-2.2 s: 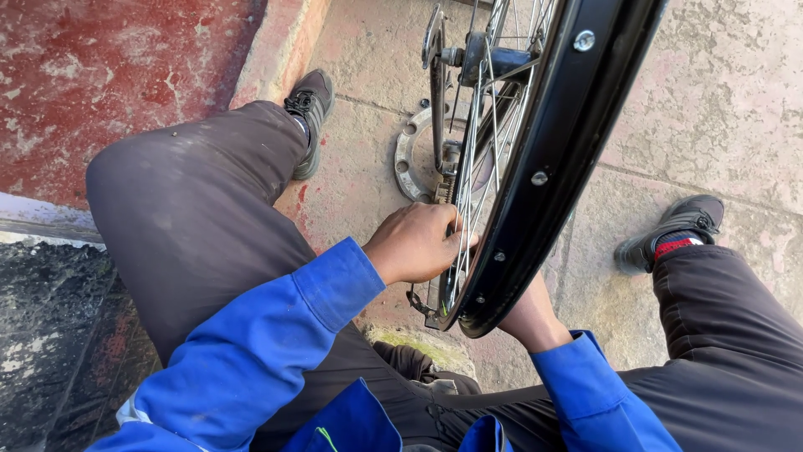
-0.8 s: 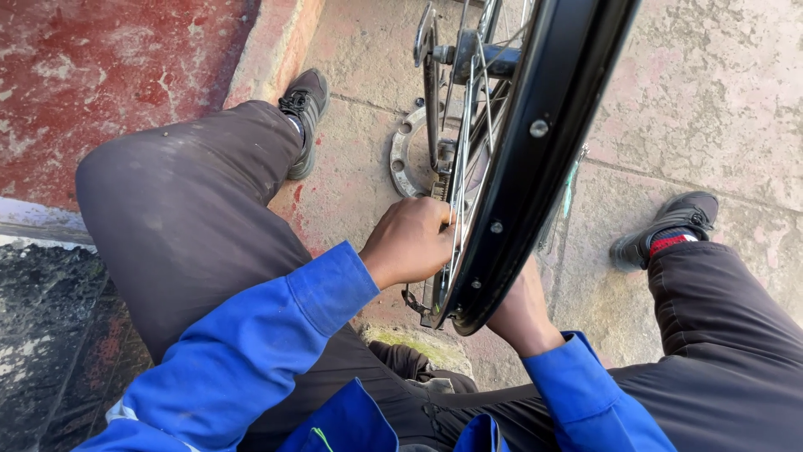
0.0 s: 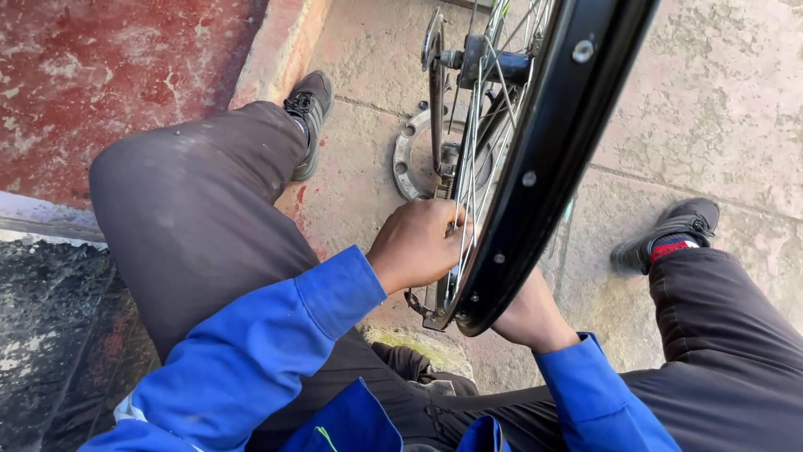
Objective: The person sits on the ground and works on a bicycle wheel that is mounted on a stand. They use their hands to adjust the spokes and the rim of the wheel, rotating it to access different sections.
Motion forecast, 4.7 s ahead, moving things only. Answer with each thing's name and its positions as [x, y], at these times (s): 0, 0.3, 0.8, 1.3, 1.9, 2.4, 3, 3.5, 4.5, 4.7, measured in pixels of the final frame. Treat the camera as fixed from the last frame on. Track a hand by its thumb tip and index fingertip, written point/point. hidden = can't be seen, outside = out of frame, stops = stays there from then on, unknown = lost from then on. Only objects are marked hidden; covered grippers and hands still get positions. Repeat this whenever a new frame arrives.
black-rimmed spoked bicycle wheel: [531, 144] [531, 146] [531, 148] [542, 149] [549, 150] [550, 151] [542, 148] [536, 144] [546, 136] [539, 146]
left hand: [463, 227]/[462, 238] [468, 227]/[463, 242] [453, 224]/[454, 233] [458, 213]/[462, 224] [462, 218]/[469, 226] [466, 222]/[468, 231] [470, 222]/[467, 231] [468, 221]/[466, 231] [462, 228]/[440, 260] [462, 233]/[446, 271]
right hand: [471, 255]/[478, 243] [471, 255]/[477, 243] [470, 258]/[476, 245] [465, 263]/[472, 247] [459, 269]/[469, 247] [445, 281]/[459, 262] [449, 287]/[462, 266] [458, 283]/[463, 272] [452, 280]/[457, 267] [445, 273]/[452, 259]

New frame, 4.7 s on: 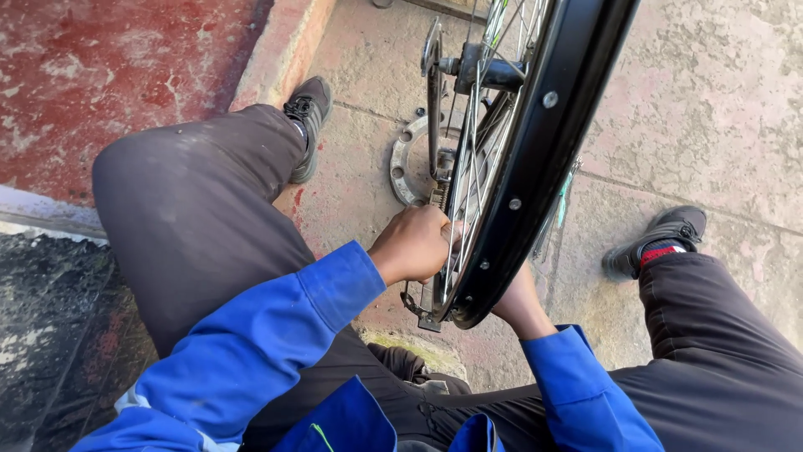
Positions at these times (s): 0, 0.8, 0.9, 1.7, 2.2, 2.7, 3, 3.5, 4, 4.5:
black-rimmed spoked bicycle wheel: [522, 144] [511, 151] [512, 153] [506, 147] [506, 143] [513, 143] [528, 143] [525, 147] [523, 148] [517, 148]
left hand: [450, 229]/[435, 265] [455, 224]/[462, 221] [452, 220]/[459, 208] [464, 225]/[462, 220] [462, 240]/[458, 238] [469, 237]/[458, 243] [462, 226]/[431, 262] [466, 223]/[452, 224] [465, 225]/[445, 238] [460, 234]/[448, 235]
right hand: [434, 267]/[440, 254] [456, 270]/[462, 256] [458, 268]/[464, 254] [444, 275]/[452, 260] [437, 275]/[444, 259] [442, 270]/[450, 253] [454, 268]/[460, 251] [439, 273]/[448, 255] [451, 266]/[459, 248] [445, 268]/[454, 248]

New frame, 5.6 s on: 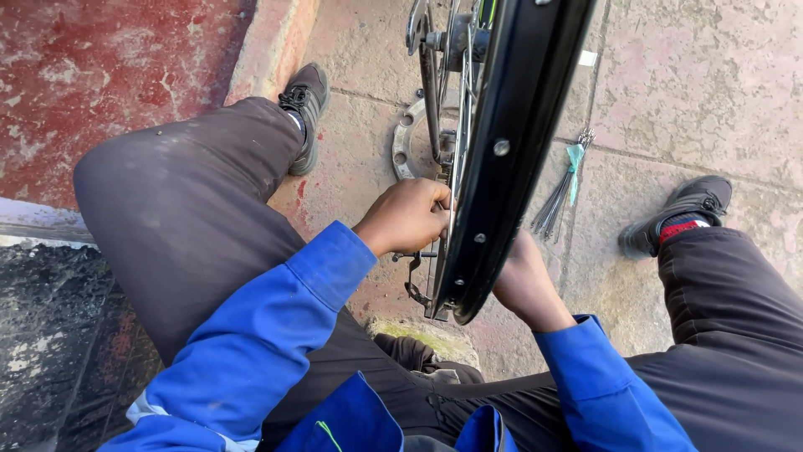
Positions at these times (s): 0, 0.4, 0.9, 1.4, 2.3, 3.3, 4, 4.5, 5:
black-rimmed spoked bicycle wheel: [499, 136] [521, 136] [549, 131] [544, 122] [537, 143] [495, 148] [480, 153] [476, 152] [452, 148]
left hand: [446, 216]/[447, 226] [448, 222]/[445, 233] [452, 214]/[448, 226] [454, 210]/[445, 232] [447, 213]/[449, 219] [451, 219]/[447, 204] [458, 219]/[457, 223] [459, 226]/[450, 228] [456, 230]/[449, 223]
right hand: [451, 256]/[460, 234] [451, 255]/[460, 234] [442, 264]/[450, 241] [454, 260]/[456, 234] [468, 262]/[480, 253] [449, 247]/[461, 254] [458, 244]/[469, 247] [447, 247]/[464, 261] [447, 248]/[456, 257]

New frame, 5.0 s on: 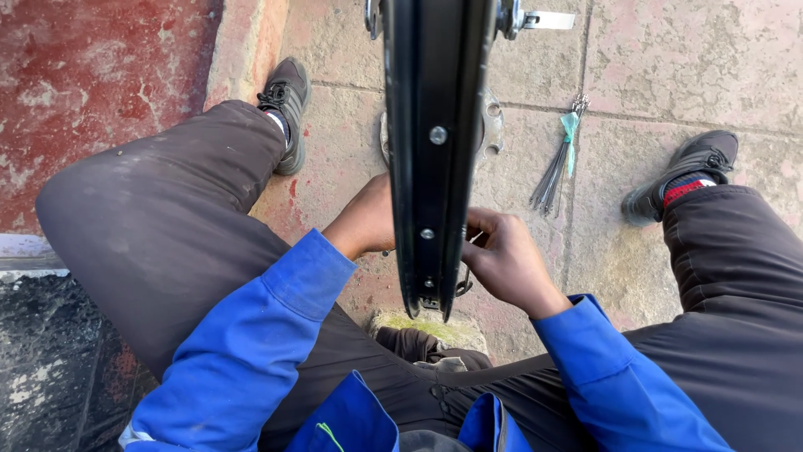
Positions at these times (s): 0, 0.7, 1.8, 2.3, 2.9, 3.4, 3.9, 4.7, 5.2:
black-rimmed spoked bicycle wheel: [435, 136] [471, 133] [477, 132] [458, 134] [488, 133] [481, 133] [433, 133] [422, 136] [420, 134]
left hand: [447, 221]/[441, 214] [449, 219]/[443, 232] [454, 210]/[435, 220] [444, 213]/[422, 225] [444, 208]/[437, 223] [417, 243]/[439, 208] [432, 207]/[432, 206] [433, 204]/[427, 208] [434, 205]/[425, 214]
right hand: [439, 240]/[450, 248] [445, 247]/[464, 250] [467, 244]/[485, 253] [459, 234]/[475, 257] [464, 236]/[486, 251] [449, 246]/[477, 252] [454, 231]/[451, 236] [448, 237]/[449, 232] [452, 236]/[447, 240]

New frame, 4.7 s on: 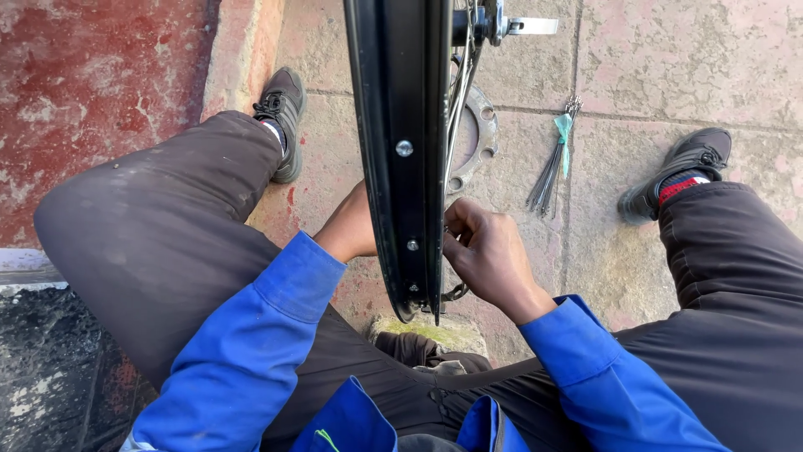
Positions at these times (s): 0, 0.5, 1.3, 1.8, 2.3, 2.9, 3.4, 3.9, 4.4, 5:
black-rimmed spoked bicycle wheel: [414, 141] [412, 139] [406, 135] [415, 137] [445, 134] [434, 134] [464, 133] [460, 136] [431, 138] [438, 136]
left hand: [427, 208]/[421, 213] [428, 209]/[419, 218] [427, 208]/[413, 224] [427, 209]/[409, 230] [428, 210]/[420, 229] [422, 215]/[409, 222] [427, 212]/[432, 230] [429, 215]/[430, 214] [437, 235]/[438, 211] [435, 235]/[434, 220]
right hand: [443, 240]/[444, 235] [447, 239]/[442, 244] [423, 248]/[442, 245] [428, 254]/[440, 265] [441, 243]/[458, 259] [437, 251]/[454, 263] [439, 251]/[451, 252] [447, 235]/[463, 249] [463, 232]/[458, 227] [435, 250]/[445, 233]

